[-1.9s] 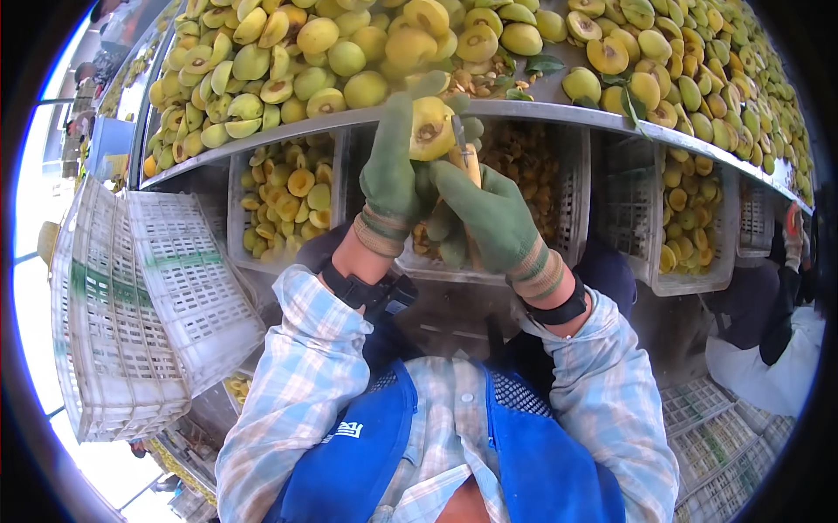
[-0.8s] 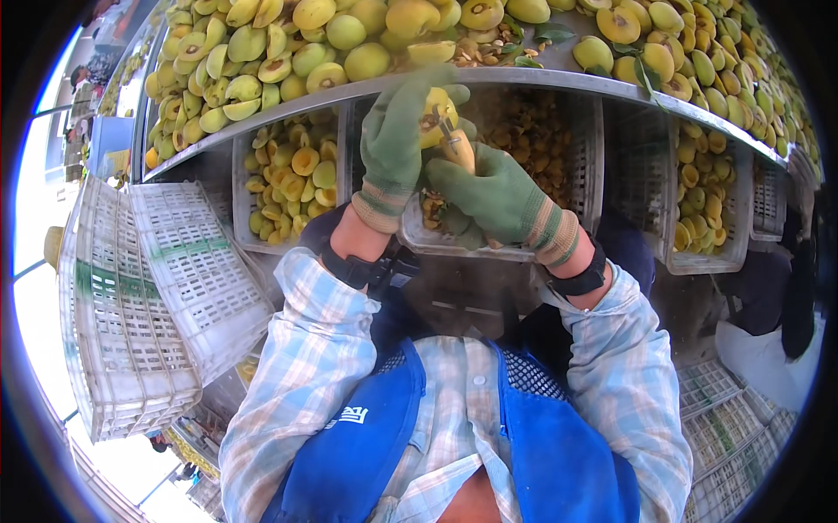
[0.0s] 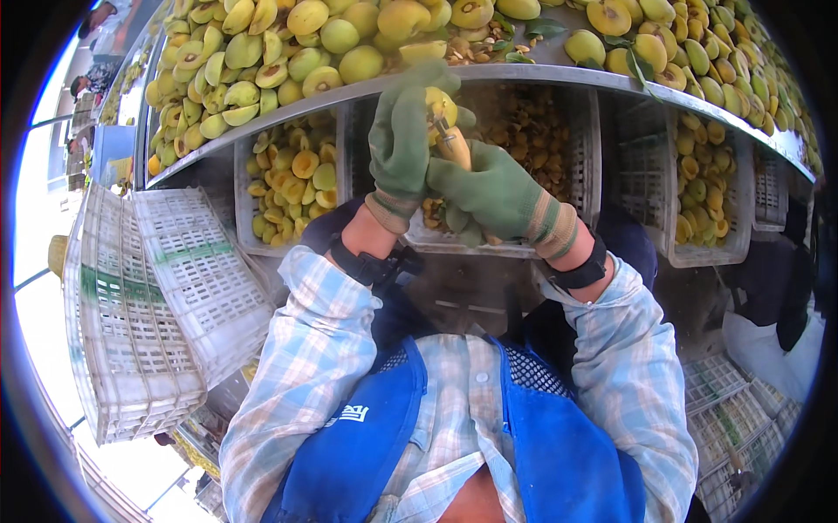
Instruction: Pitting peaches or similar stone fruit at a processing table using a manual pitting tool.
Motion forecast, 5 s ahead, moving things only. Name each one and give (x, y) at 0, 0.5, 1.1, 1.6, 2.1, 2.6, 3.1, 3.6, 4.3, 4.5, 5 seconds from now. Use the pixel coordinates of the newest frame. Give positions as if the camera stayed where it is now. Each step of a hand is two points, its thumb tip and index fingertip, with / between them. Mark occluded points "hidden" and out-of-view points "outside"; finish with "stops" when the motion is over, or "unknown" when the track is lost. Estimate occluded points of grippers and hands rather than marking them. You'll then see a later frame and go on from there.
wooden-handled pitting tool: (456, 148) (455, 150) (459, 153) (466, 155) (465, 143) (451, 158) (492, 139) (481, 136) (554, 140) (523, 148) (523, 138)
yellow-green peach half: (440, 111) (442, 113) (447, 119) (454, 125) (454, 114) (435, 125) (475, 105) (476, 104) (548, 112) (521, 115) (513, 100)
left hand: (411, 95)/(436, 70) (420, 90)/(446, 78) (432, 87)/(466, 87) (444, 86)/(480, 95) (438, 88)/(471, 71) (416, 83)/(454, 79) (452, 94)/(473, 60) (460, 82)/(490, 56) (525, 105)/(541, 81) (510, 102)/(524, 80) (512, 74)/(531, 58)
right hand: (430, 173)/(433, 191) (431, 175)/(439, 190) (436, 178)/(440, 195) (448, 182)/(447, 207) (460, 152)/(431, 195) (441, 179)/(435, 192) (476, 139)/(483, 178) (471, 147)/(445, 178) (540, 150)/(505, 171) (506, 146)/(509, 167) (519, 138)/(502, 165)

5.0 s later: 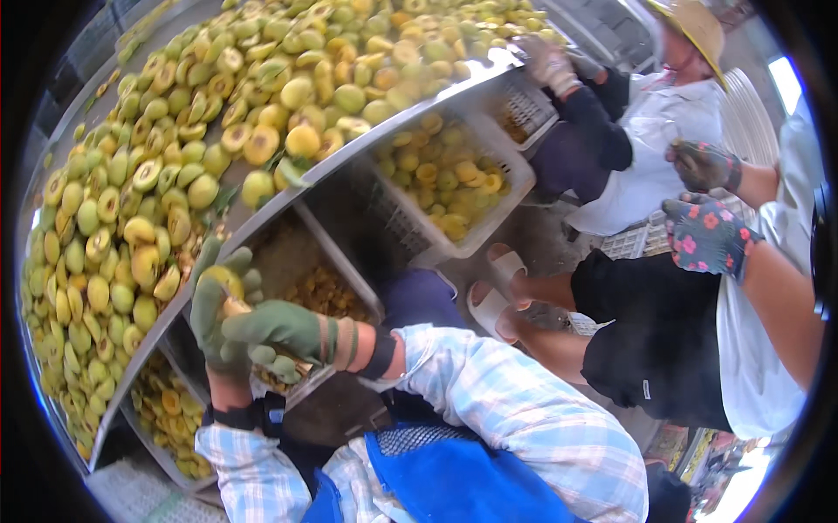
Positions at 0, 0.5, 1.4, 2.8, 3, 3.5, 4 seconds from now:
wooden-handled pitting tool: (237, 310) (250, 293) (268, 306) (244, 318) (242, 313) (255, 243) (250, 261)
yellow-green peach half: (221, 285) (242, 272) (214, 294) hidden hidden hidden hidden
yellow peach half: (168, 282) (168, 282) (168, 282) (168, 282) (178, 281) (214, 276) hidden
left hand: (203, 274)/(218, 240) (222, 274)/(233, 240) (187, 286)/(210, 265) (160, 297)/(147, 291) (186, 265)/(164, 266) (227, 293)/(206, 244) (212, 291)/(205, 281)
right hand: (233, 313)/(238, 338) (249, 305)/(232, 338) (247, 283)/(236, 314) (224, 311)/(223, 336) (222, 303)/(221, 329) (229, 258)/(225, 262) (235, 286)/(224, 271)

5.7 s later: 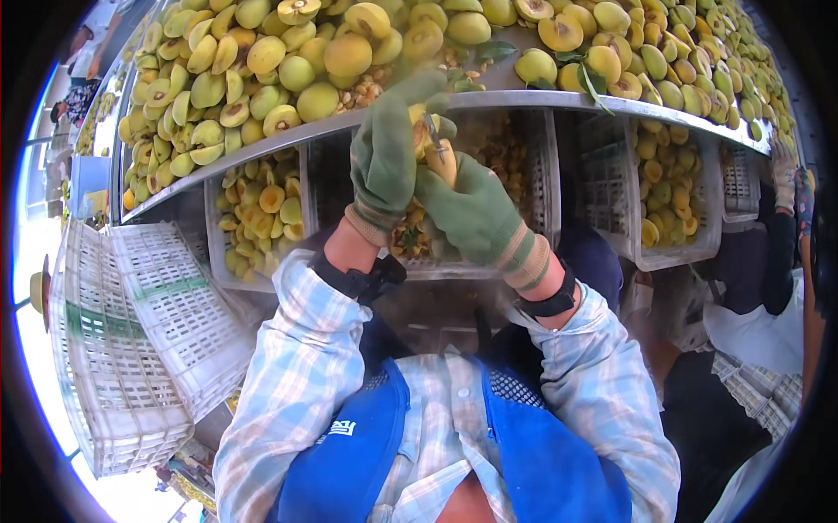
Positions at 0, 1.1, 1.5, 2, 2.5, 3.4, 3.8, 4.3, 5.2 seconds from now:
wooden-handled pitting tool: (443, 162) (435, 171) (438, 171) (443, 160) (454, 154) (460, 173) (445, 177) (444, 170) (452, 158)
yellow peach half: (422, 128) (420, 135) (429, 131) (428, 125) (445, 119) (259, 190) hidden hidden hidden
large orange-yellow peach half: (348, 56) (348, 56) (348, 56) (348, 56) (348, 56) (348, 56) (348, 56) (348, 56) (399, 128)
left hand: (395, 101)/(431, 80) (399, 90)/(444, 101) (401, 85)/(450, 98) (406, 91)/(455, 85) (417, 96)/(451, 78) (240, 186)/(252, 169) (290, 238)/(285, 234) (329, 78)/(300, 51) (361, 92)/(417, 87)
right hand: (417, 179)/(418, 189) (415, 196)/(413, 209) (415, 189)/(415, 204) (426, 179)/(411, 207) (459, 163)/(430, 197) (443, 154)/(420, 178) (424, 164)/(409, 188) (428, 156)/(407, 179) (417, 166)/(414, 172)

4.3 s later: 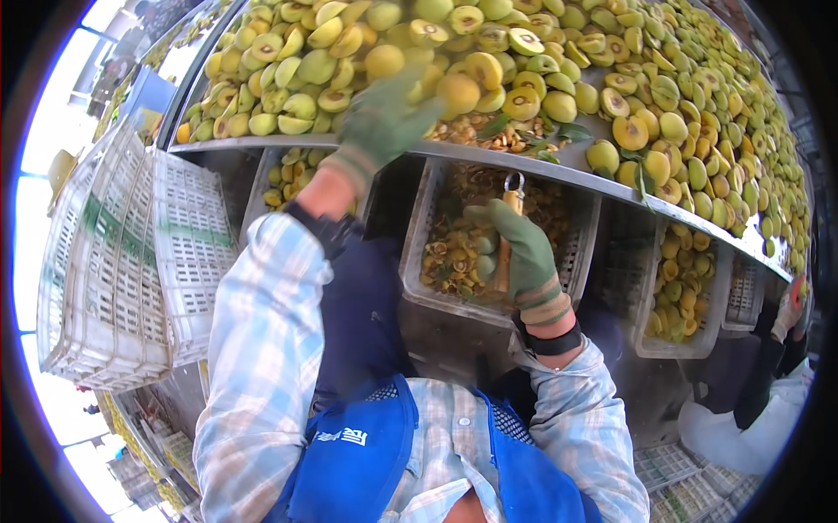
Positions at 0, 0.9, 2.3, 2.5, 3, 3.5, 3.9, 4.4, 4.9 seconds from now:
wooden-handled pitting tool: (509, 220) (522, 211) (502, 215) (497, 216) (484, 224) (485, 230) (494, 222) (509, 224) (508, 222)
large orange-yellow peach half: (457, 94) (487, 172) (491, 183) (491, 183) (481, 189) (484, 195) (493, 188) (507, 191) (509, 193)
left hand: (436, 106)/(417, 71) (468, 131)/(508, 143) (471, 145)/(501, 137) (473, 153)/(499, 141) (459, 142)/(496, 150) (474, 143)/(512, 165) (477, 145)/(507, 149) (499, 168)/(513, 158) (500, 170)/(514, 156)
right hand: (502, 203)/(474, 217) (496, 208)/(487, 213) (482, 217)/(475, 222) (475, 225)/(468, 230) (454, 250)/(462, 243) (466, 243)/(462, 251) (475, 240)/(462, 251) (507, 232)/(479, 258) (504, 232)/(483, 255)

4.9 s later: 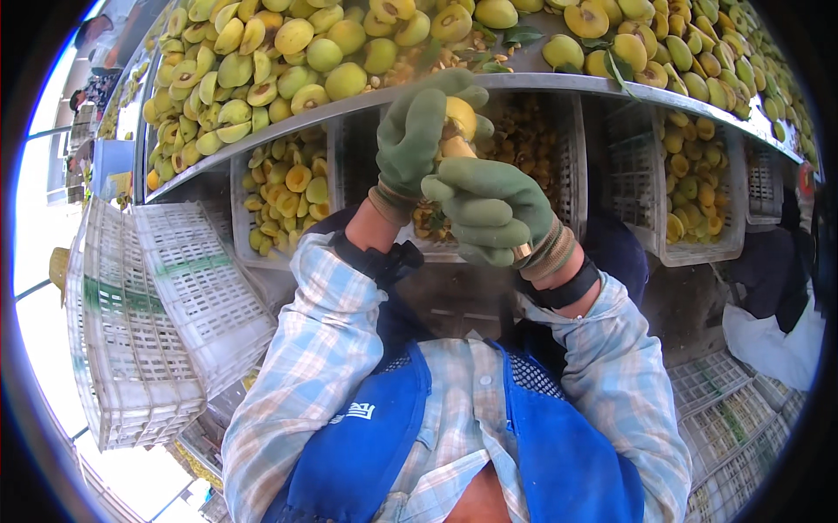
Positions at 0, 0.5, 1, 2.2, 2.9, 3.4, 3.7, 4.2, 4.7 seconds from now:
wooden-handled pitting tool: (460, 153) (469, 158) (480, 150) (438, 184) (450, 167) (502, 121) (489, 131) (455, 148) (455, 155)
pale green peach half: (310, 99) (310, 99) (310, 99) (310, 99) (298, 83) (451, 106) (434, 113) (429, 118) (432, 123)
left hand: (435, 98)/(454, 79) (450, 98)/(482, 94) (428, 88)/(455, 80) (265, 227)/(256, 228) (296, 81)/(295, 78) (415, 88)/(431, 82) (385, 81)/(441, 71) (381, 86)/(431, 74) (392, 92)/(435, 82)
right hand: (460, 165)/(439, 198) (463, 174)/(445, 208) (488, 159)/(470, 186) (419, 182)/(416, 196) (427, 170)/(422, 183) (474, 112)/(460, 113) (459, 130)/(449, 133) (430, 159)/(435, 158) (431, 183)/(442, 170)

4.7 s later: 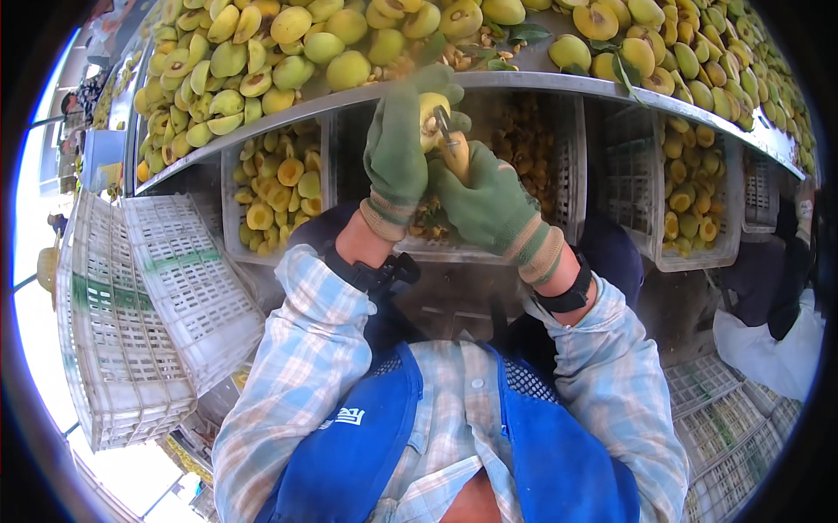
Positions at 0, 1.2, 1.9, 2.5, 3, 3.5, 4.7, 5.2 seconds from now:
wooden-handled pitting tool: (456, 154) (445, 164) (448, 167) (452, 174) (454, 172) (457, 164) (449, 177) (442, 179)
pale green peach half: (433, 120) (430, 137) (432, 137) (442, 137) (439, 136) (451, 127) (268, 213) hidden
left hand: (393, 86)/(438, 77) (418, 103)/(453, 104) (418, 94)/(459, 109) (411, 86)/(459, 101) (415, 97)/(456, 101) (420, 85)/(462, 84) (267, 202)/(262, 188) (268, 220)/(259, 214)
right hand: (430, 182)/(441, 169) (439, 186)/(452, 163) (432, 202)/(442, 182) (429, 201)/(435, 208) (439, 201)/(446, 225) (451, 186)/(428, 215) (432, 166)/(413, 187) (424, 172)/(410, 192)

